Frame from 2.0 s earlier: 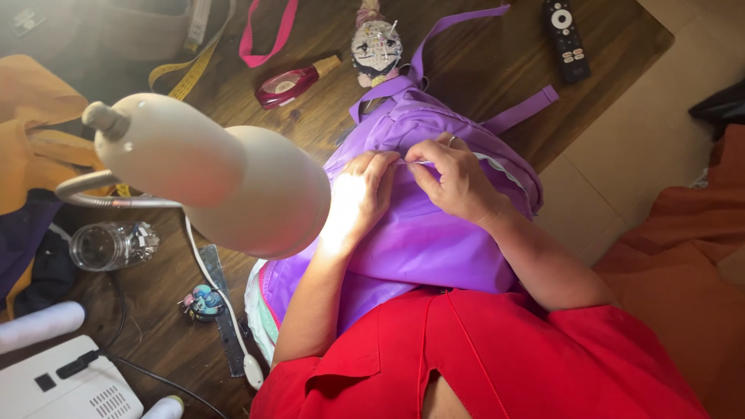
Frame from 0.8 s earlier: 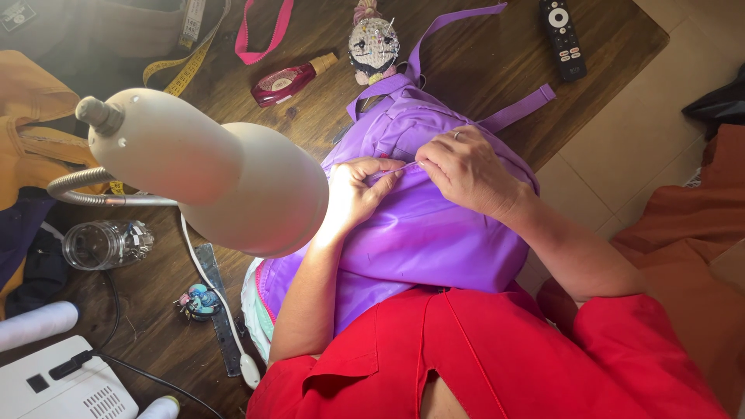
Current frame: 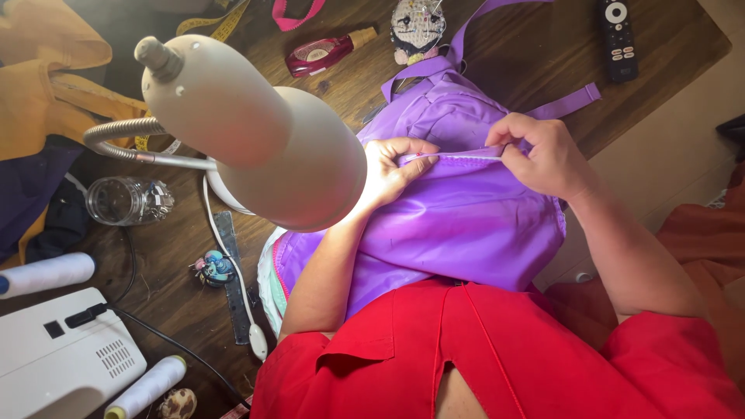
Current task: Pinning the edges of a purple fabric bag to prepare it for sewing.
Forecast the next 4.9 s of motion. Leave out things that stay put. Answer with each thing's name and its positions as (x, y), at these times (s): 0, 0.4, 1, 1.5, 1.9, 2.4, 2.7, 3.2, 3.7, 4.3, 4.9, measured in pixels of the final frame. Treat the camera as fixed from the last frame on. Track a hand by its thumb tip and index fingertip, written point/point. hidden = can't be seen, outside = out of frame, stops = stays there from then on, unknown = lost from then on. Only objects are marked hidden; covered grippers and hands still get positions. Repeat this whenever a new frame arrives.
left hand: (429, 160)/(434, 150) (429, 160)/(433, 152) (429, 162)/(431, 151) (423, 164)/(431, 155) (421, 145)/(416, 165) (458, 151)/(447, 152) (462, 174)/(450, 153) (459, 158)/(458, 157) (454, 170)/(451, 159) (460, 168)/(457, 155) (454, 154)/(450, 146)
right hand: (508, 149)/(492, 146) (498, 158)/(493, 158) (488, 161)/(494, 156) (483, 162)/(481, 159) (490, 164)/(484, 170) (494, 152)/(487, 158) (500, 149)/(493, 155) (501, 152)/(490, 160) (490, 160)/(492, 166) (464, 153)/(464, 158) (463, 141)/(467, 144)

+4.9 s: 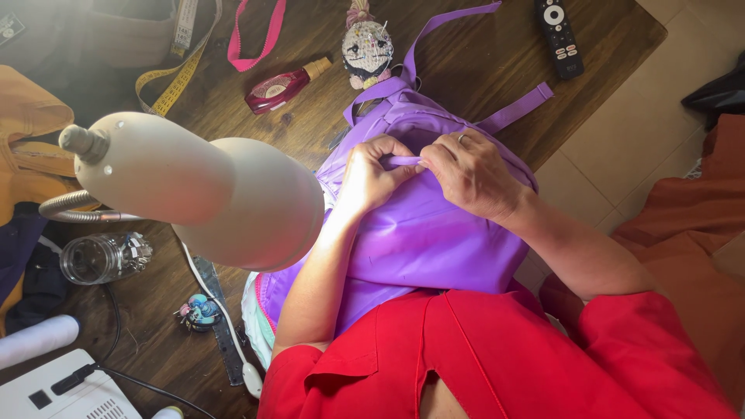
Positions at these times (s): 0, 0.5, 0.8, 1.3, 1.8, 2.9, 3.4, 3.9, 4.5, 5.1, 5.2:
left hand: (419, 169)/(415, 161) (418, 170)/(411, 165) (408, 173)/(397, 174) (412, 176)/(398, 167) (415, 161)/(414, 161) (414, 172)/(415, 160) (421, 167)/(422, 159) (416, 170)/(415, 162) stops
right hand: (425, 156)/(429, 158) (440, 154)/(441, 160) (433, 152)/(436, 157) (440, 152)/(448, 156) (441, 154)/(447, 159) (429, 163)/(430, 162) (428, 160)/(436, 163) (438, 166)/(451, 165) (432, 169)/(451, 162) (368, 52)/(373, 39) (369, 50)/(374, 38)

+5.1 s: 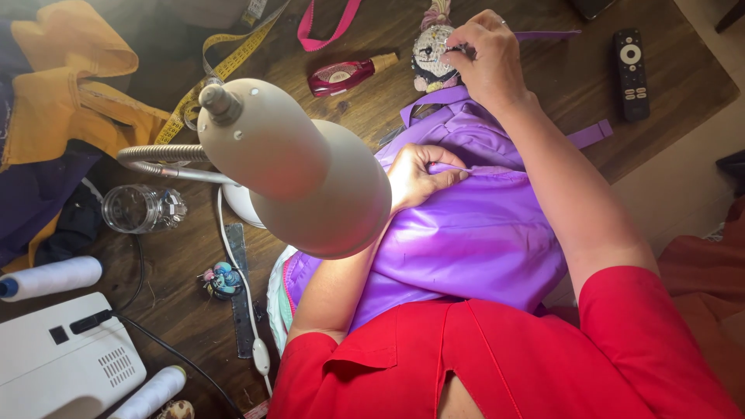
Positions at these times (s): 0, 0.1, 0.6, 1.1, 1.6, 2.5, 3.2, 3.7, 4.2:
small sewing pin: hidden hidden hidden (438, 55) (474, 127) (464, 173) (464, 170) (472, 172) hidden
right hand: (439, 56)/(449, 44) (440, 54)/(450, 44) (436, 49)/(442, 48) (435, 55)/(447, 44) (479, 105)/(491, 110) (465, 178)/(474, 190) (457, 188)/(466, 197) (479, 172)/(480, 176) (485, 164)/(482, 172)

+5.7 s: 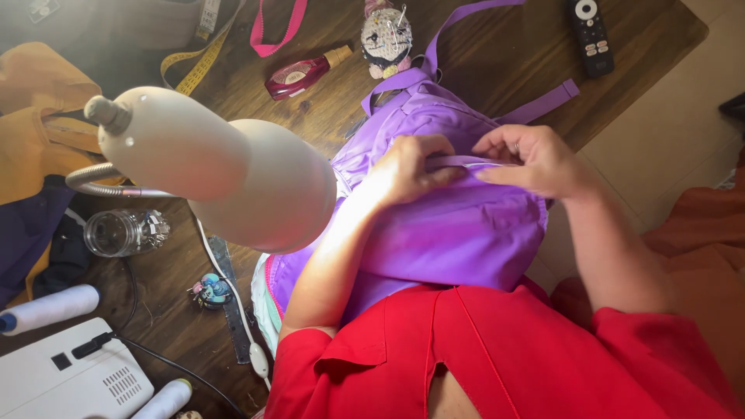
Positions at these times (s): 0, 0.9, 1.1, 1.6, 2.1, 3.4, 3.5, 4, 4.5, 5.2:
purple fabric backpack: (426, 200) (428, 205) (430, 204) (445, 194) (441, 193) (436, 201) stops
left hand: (454, 178)/(451, 165) (443, 187)/(447, 177) (444, 177)/(449, 170) (456, 161)/(459, 151) (462, 171)/(464, 155) (451, 178)/(447, 166) (449, 188)/(447, 180) (452, 187)/(452, 177) (443, 179)/(449, 174) (424, 179)/(431, 166)
right hand: (477, 180)/(474, 155) (494, 161)/(494, 157) (487, 172)/(486, 156) (484, 164)/(491, 153) (491, 168)/(494, 165) (472, 158)/(461, 154) (479, 152)/(469, 150) (488, 158)/(485, 157) (482, 150)/(480, 153) (453, 149)/(456, 152)

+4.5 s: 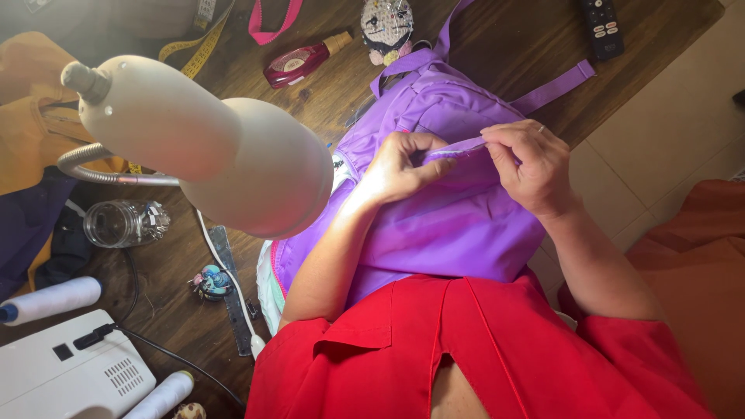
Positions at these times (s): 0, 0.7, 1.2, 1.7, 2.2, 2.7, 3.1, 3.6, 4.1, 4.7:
left hand: (447, 166)/(453, 160) (426, 165)/(434, 153) (428, 153)/(434, 146) (424, 157)/(433, 144) (426, 154)/(435, 144) (428, 155)/(434, 149) (426, 152)/(431, 147) (445, 152)/(455, 156) (432, 148)/(438, 156) (441, 154)/(448, 150)
right hand: (487, 134)/(485, 137) (457, 134)/(460, 137) (452, 136)/(454, 136) (430, 148)/(432, 144) (442, 140)/(449, 142) (435, 138)/(436, 145) (461, 146)/(458, 137) (490, 122)/(483, 123) (478, 152)/(471, 150) (474, 148)/(478, 163)

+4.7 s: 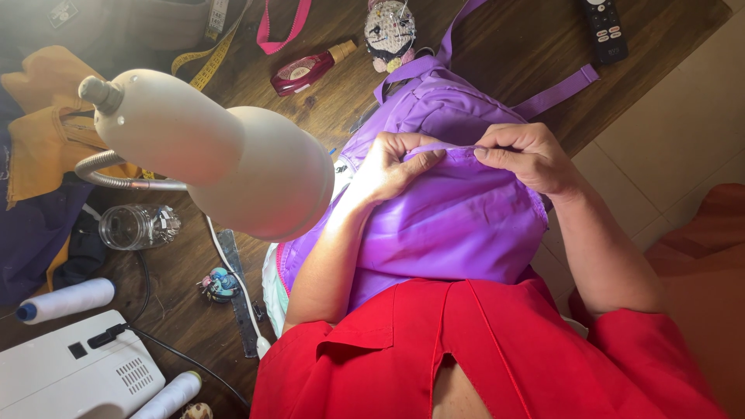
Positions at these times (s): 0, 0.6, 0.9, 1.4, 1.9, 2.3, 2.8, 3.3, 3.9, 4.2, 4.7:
left hand: (443, 157)/(450, 153) (440, 153)/(451, 160) (442, 159)/(452, 166) (438, 151)/(437, 171) (440, 157)/(454, 156) (438, 156)/(452, 165) (442, 158)/(455, 166) (443, 158)/(460, 161) (439, 163)/(453, 164) (446, 159)/(455, 157) (445, 163)/(451, 163)
right hand: (476, 151)/(481, 166) (459, 158)/(460, 152) (459, 152)/(464, 152) (595, 111)/(577, 133) (485, 150)/(482, 150) (462, 160)/(465, 154) (550, 131)/(545, 144) (479, 162)/(472, 157) (491, 165)/(504, 142) (465, 156)/(458, 153) (494, 149)/(483, 147)

